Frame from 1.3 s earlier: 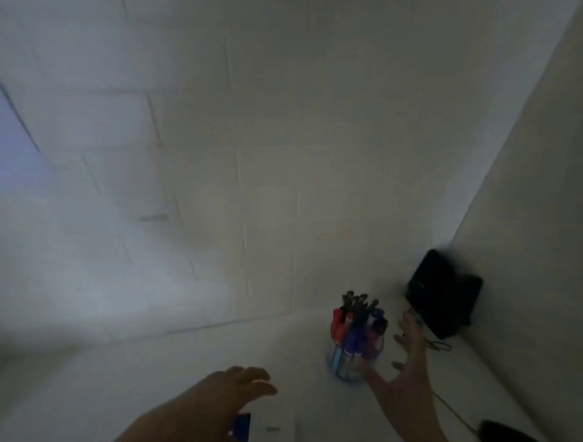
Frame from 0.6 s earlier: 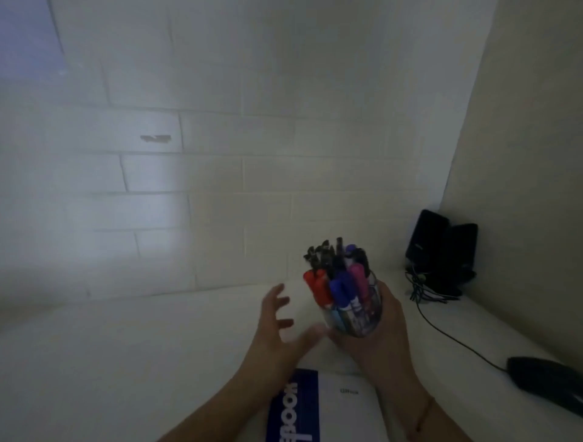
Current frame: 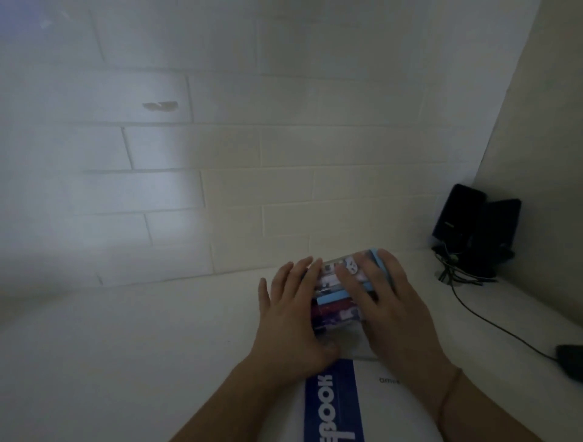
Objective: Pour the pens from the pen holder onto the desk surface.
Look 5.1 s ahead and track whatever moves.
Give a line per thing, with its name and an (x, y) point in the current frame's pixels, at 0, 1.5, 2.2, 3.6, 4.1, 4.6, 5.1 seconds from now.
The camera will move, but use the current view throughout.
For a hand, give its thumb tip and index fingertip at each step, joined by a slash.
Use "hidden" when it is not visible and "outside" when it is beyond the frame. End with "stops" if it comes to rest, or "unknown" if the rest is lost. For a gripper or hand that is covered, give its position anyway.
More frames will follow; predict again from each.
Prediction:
blue pen holder: (351, 287) (307, 257) (321, 234) (291, 239) (283, 219) (303, 239) (340, 214)
bunch of assorted pens: (328, 301) (205, 290) (202, 287) (199, 292) (198, 293) (203, 293) (205, 292)
left hand: (342, 339)/(319, 258) (296, 299)/(268, 255) (300, 297)/(259, 248) (293, 285)/(279, 271) (299, 280)/(276, 266) (299, 286)/(284, 278) (295, 293)/(284, 278)
right hand: (361, 312)/(346, 265) (332, 269)/(300, 233) (320, 221)/(343, 205) (283, 231)/(322, 185) (263, 220)/(300, 172) (299, 217)/(342, 192) (341, 189)/(366, 184)

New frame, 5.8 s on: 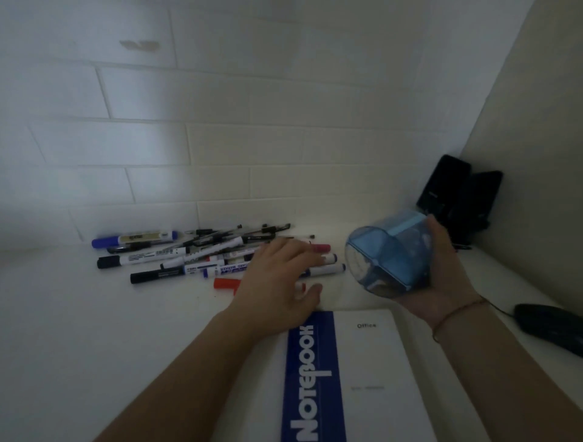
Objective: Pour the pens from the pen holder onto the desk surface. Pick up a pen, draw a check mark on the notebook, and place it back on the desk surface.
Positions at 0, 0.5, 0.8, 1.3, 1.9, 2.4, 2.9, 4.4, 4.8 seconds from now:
blue pen holder: (392, 255) (397, 266) (400, 255) (404, 238) stops
blue and white notebook: (352, 382) (352, 382) (352, 382) (348, 363) (285, 416) (296, 424) (291, 410) (311, 416) (311, 416)
red marker with green and red label: (284, 295) (284, 295) (284, 295) (284, 295) (284, 295) (284, 295) (284, 295) (450, 339) (403, 398)
left hand: (320, 285)/(323, 263) (408, 313)/(381, 221) (412, 282)/(373, 208) (391, 377)/(408, 365) outside/(225, 429) outside/(308, 427) outside/(343, 371) (337, 394)/(346, 331) (341, 364)/(335, 323)
right hand: (422, 215)/(383, 222) (428, 237)/(384, 255) (384, 314)/(420, 236) (379, 251)/(422, 222) (359, 357)/(357, 326) (374, 353)/(367, 327) (370, 326)/(366, 308) (409, 319)/(407, 318) (342, 381)/(360, 398)

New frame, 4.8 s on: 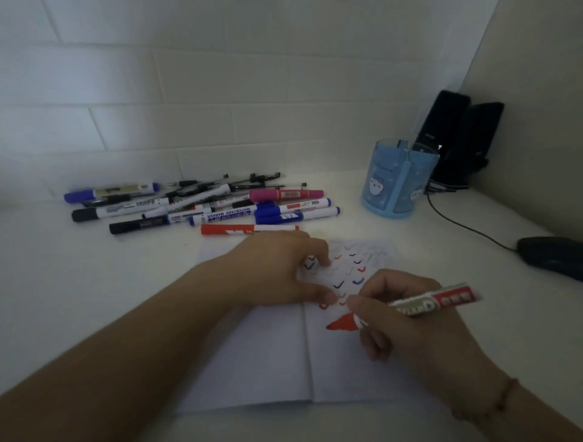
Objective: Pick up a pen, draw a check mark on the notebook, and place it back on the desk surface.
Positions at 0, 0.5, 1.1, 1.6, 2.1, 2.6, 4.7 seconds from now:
red marker with green and red label: (407, 307) (411, 300) (406, 308) (428, 285) (408, 291) (448, 217) (441, 253)
left hand: (339, 296)/(331, 260) (341, 316)/(340, 273) (339, 315)/(340, 274) (322, 266)/(354, 203) (346, 283)/(373, 185) (321, 254)/(334, 209) unknown
right hand: (341, 301)/(360, 317) (340, 295)/(380, 319) (347, 302)/(377, 320) (413, 271)/(387, 272) (392, 273)/(369, 271) (429, 243)/(431, 247) unknown

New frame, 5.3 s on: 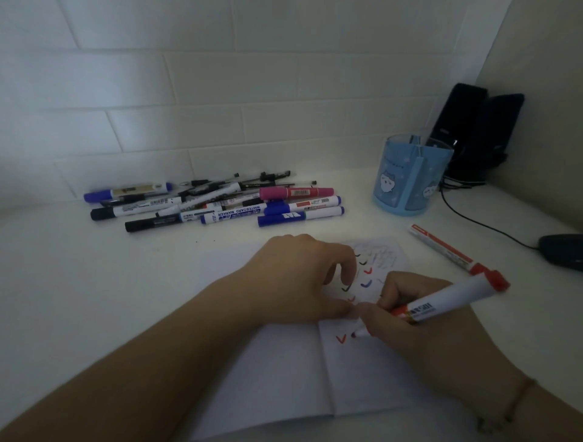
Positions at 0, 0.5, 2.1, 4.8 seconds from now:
red marker with white barrel: (428, 307) (466, 285) hidden (426, 240)
slim blue and white marker: (302, 216) (302, 216) (302, 216) (464, 249)
left hand: (361, 307)/(351, 277) (334, 267)/(362, 242) unknown
right hand: (355, 308)/(386, 326) (416, 281)/(404, 267) unknown

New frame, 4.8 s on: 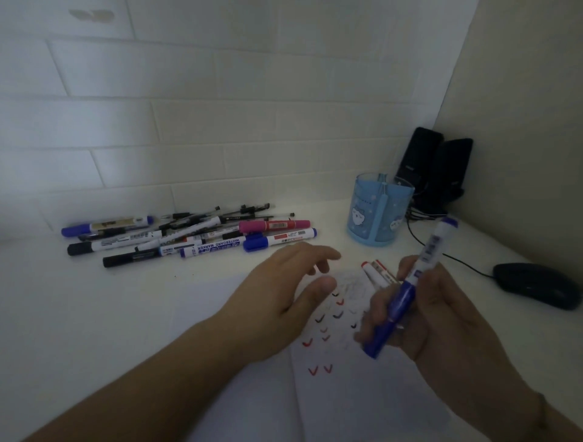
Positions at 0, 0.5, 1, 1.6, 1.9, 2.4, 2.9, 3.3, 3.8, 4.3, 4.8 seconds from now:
slim blue and white marker: (411, 287) hidden hidden (413, 337) (440, 314) (415, 334) (428, 298) (412, 302) (421, 316) (314, 271) outside

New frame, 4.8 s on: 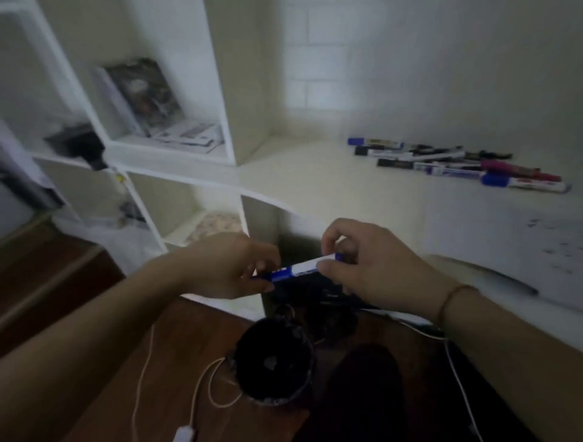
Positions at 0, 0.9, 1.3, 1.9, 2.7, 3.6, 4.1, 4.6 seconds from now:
thick white marker with blue cap: (526, 183) (526, 183) (534, 176) outside outside outside outside outside
left hand: (273, 287)/(276, 273) (381, 183)/(390, 177) (521, 195)/(515, 176) (575, 181)/(559, 173) (573, 196)/outside outside outside outside
right hand: (317, 260)/(327, 255) (402, 147)/(398, 144) (563, 193)/(561, 176) outside outside outside outside outside

